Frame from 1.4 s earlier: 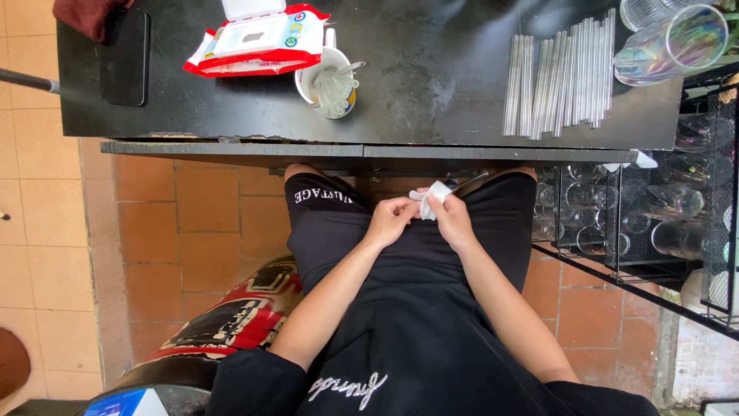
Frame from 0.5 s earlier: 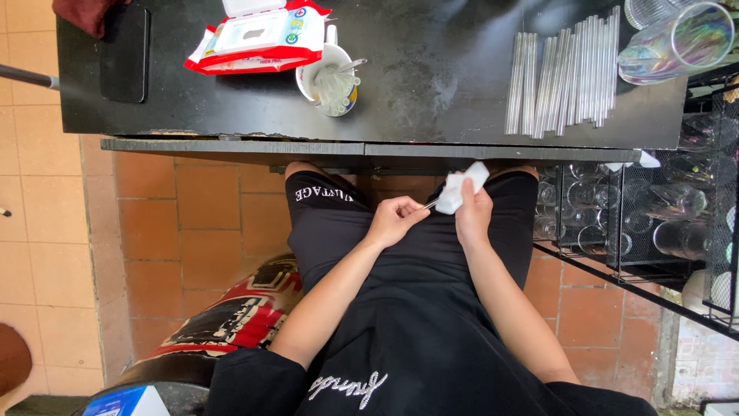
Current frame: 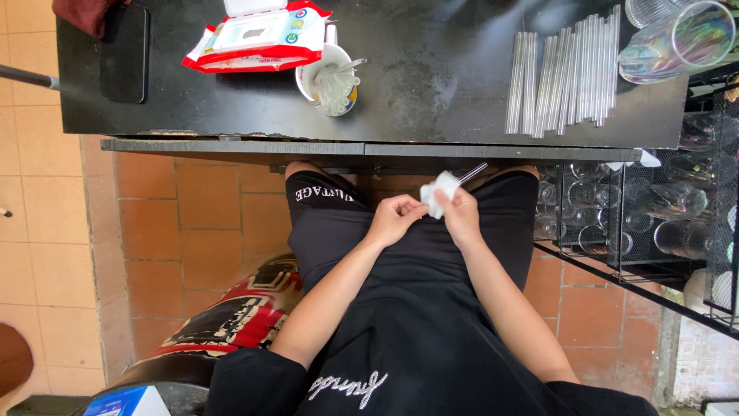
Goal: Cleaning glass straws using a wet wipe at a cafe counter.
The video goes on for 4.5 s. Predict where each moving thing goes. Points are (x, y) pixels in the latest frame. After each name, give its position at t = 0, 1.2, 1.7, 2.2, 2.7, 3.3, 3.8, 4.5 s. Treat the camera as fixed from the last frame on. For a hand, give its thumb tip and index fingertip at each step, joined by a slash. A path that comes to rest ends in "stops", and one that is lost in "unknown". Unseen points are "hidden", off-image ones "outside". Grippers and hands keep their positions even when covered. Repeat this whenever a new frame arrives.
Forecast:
white wet wipe: (439, 193) (448, 188) (460, 186) (473, 184) (444, 190) (484, 189) (443, 191) (450, 189)
right hand: (433, 195)/(430, 189) (465, 181)/(451, 175) (471, 178)/(452, 173) (487, 177)/(477, 170) (446, 185)/(438, 179) (504, 179)/(486, 174) (451, 182)/(437, 179) (458, 181)/(447, 172)

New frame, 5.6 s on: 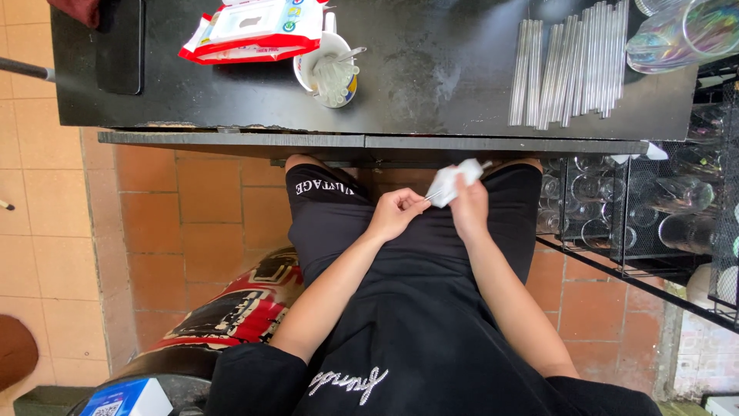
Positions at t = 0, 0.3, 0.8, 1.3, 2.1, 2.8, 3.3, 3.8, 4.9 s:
white wet wipe: (450, 183) (480, 178) (479, 178) (434, 189) (421, 207) (426, 203) (425, 205) (424, 206) (427, 200)
clear glass straw: (456, 181) (457, 189) (455, 187) (454, 179) (410, 195) (408, 188) (397, 183) (406, 186) (426, 198)
left hand: (427, 204)/(425, 206) (429, 206)/(427, 206) (422, 198)/(426, 202) (424, 201)/(425, 202) (402, 184)/(405, 170) (375, 173)/(387, 166) (364, 172)/(368, 164) (384, 175)/(387, 168) (417, 197)/(420, 190)
right hand: (452, 177)/(443, 172) (502, 172)/(487, 164) (492, 171)/(484, 168) (432, 189)/(428, 176) (420, 203)/(413, 204) (427, 195)/(417, 192) (425, 197)/(420, 195) (424, 198)/(418, 198) (424, 199)/(422, 187)

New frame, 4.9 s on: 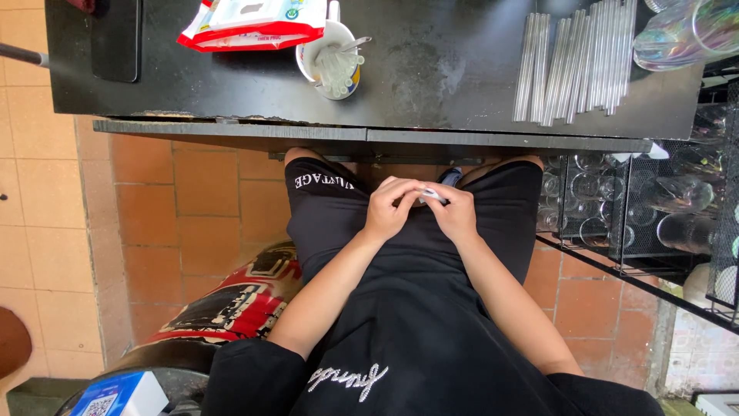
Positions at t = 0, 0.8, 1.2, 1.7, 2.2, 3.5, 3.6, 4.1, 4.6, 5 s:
white wet wipe: (428, 195) (457, 177) (458, 178) (457, 179) (448, 181) (457, 183) (462, 179) (449, 179) (500, 181) (482, 176)
clear glass straw: (427, 193) (447, 110) (482, 63) (521, 68) (521, 68) (521, 68) (521, 68) (521, 68) hidden hidden
clear glass straw: hidden hidden hidden hidden hidden (460, 177) (464, 170) (464, 178) (461, 193) (456, 188)
left hand: (419, 191)/(421, 184) (427, 171)/(433, 165) (468, 126)/(483, 114) (477, 122)/(495, 109) (337, 111)/(326, 112) (417, 189)/(417, 187) (423, 189)/(423, 186) (437, 201)/(436, 196) (439, 206)/(435, 204) (436, 199)/(432, 199)
right hand: (425, 194)/(424, 182) (481, 168)/(460, 156) (483, 169)/(460, 156) (482, 169)/(456, 157) (449, 178)/(444, 169) (492, 173)/(448, 163) (512, 174)/(452, 162) (458, 181)/(446, 175) (502, 171)/(494, 166) (486, 167)/(478, 158)

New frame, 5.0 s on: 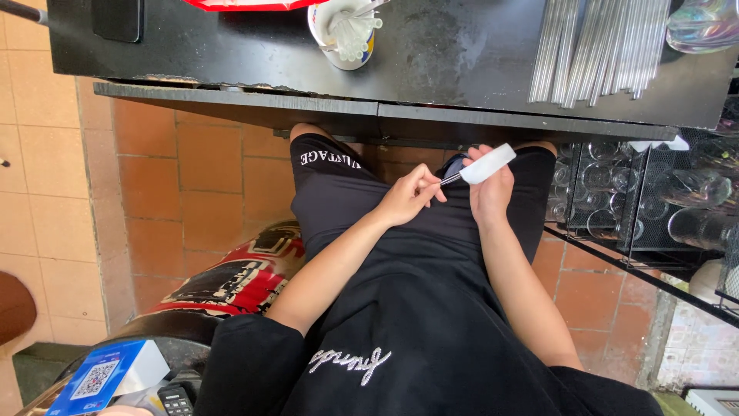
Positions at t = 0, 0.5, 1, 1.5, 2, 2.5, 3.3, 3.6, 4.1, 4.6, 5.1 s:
white wet wipe: (487, 164) (484, 161) (451, 171) (491, 160) (503, 159) (452, 169) (429, 194) (420, 194) (431, 193) stops
clear glass straw: (460, 176) (457, 173) (477, 155) (465, 171) (469, 170) (472, 154) (418, 172) (412, 171) (418, 169) (414, 166) (410, 164)
left hand: (439, 185)/(434, 185) (436, 181)/(435, 183) (436, 177)/(440, 184) (439, 184)/(444, 189) (437, 182)/(440, 188) (437, 181)/(441, 182) (401, 156)/(406, 141) (399, 156)/(396, 148) (401, 155)/(400, 146) (393, 150)/(394, 138) (382, 145)/(384, 137)
right hand: (491, 155)/(484, 145) (487, 155)/(486, 147) (445, 170)/(438, 164) (493, 152)/(490, 140) (508, 152)/(507, 141) (452, 167)/(445, 158) (431, 186)/(418, 187) (428, 187)/(419, 185) (436, 181)/(427, 184) stops

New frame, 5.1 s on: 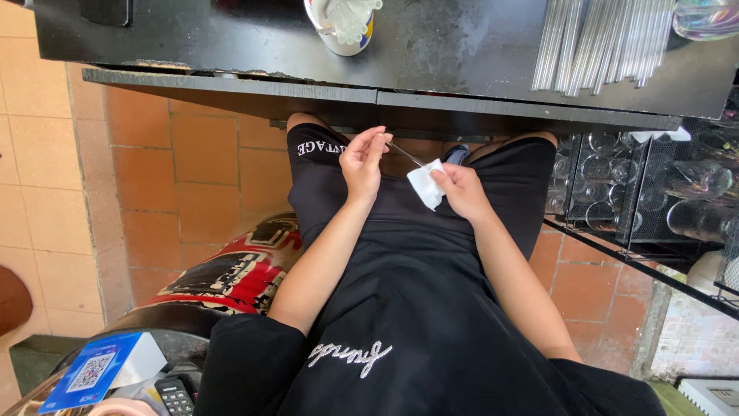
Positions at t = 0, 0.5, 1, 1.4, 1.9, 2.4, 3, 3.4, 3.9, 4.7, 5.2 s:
white wet wipe: (426, 184) (429, 182) (430, 179) (422, 182) (425, 181) (427, 179) (429, 178) (427, 178) (443, 173) (466, 170) (466, 165)
clear glass straw: (409, 156) (409, 155) (396, 150) (409, 159) (406, 155) (399, 150) (407, 153) (406, 153) (440, 173) (497, 51) (541, 53)
left hand: (381, 137)/(383, 128) (382, 137)/(385, 129) (367, 131)/(370, 121) (393, 142)/(395, 132) (379, 134)/(380, 124) (369, 131)/(372, 122) (380, 134)/(383, 124) (380, 135)/(383, 126) (434, 171)/(435, 162) (479, 123)/(497, 110) (491, 104)/(512, 77)
right hand: (433, 175)/(426, 175) (435, 172)/(428, 174) (437, 169)/(428, 169) (430, 176)/(424, 176) (432, 174)/(424, 175) (433, 170)/(425, 169) (435, 171)/(428, 169) (433, 171)/(428, 170) (434, 173)/(435, 161) (485, 158)/(468, 157) (482, 155)/(469, 153)

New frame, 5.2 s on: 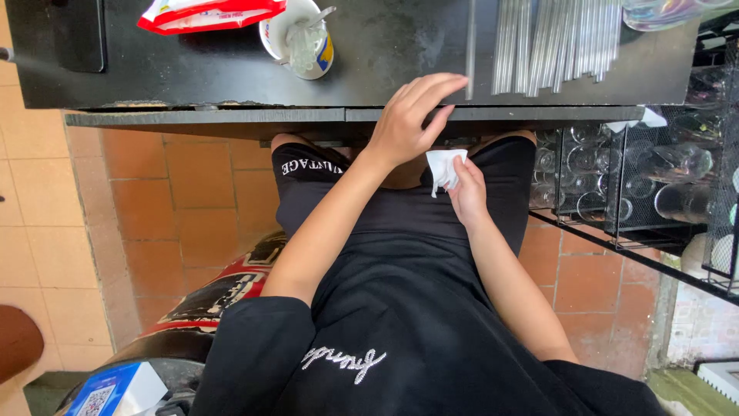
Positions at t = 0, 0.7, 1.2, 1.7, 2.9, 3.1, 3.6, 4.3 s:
white wet wipe: (445, 168) (443, 159) (442, 165) (442, 163) hidden hidden (405, 152) (458, 168)
clear glass straw: hidden hidden hidden hidden (275, 48) (273, 47) (344, 127) (397, 161)
left hand: (448, 108)/(461, 81) (290, 136)/(268, 141) (330, 167)/(312, 163) (276, 208)/(263, 203) (266, 221)/(256, 208) (297, 214)/(284, 191) (331, 223)/(322, 194) (387, 177)/(391, 196)
right hand: (459, 156)/(446, 155) (471, 152)/(445, 141) (470, 156)/(446, 146) (471, 155)/(447, 146) (298, 64)/(284, 33) (294, 62)/(280, 40) (422, 127)/(429, 109) (483, 162)/(471, 161)

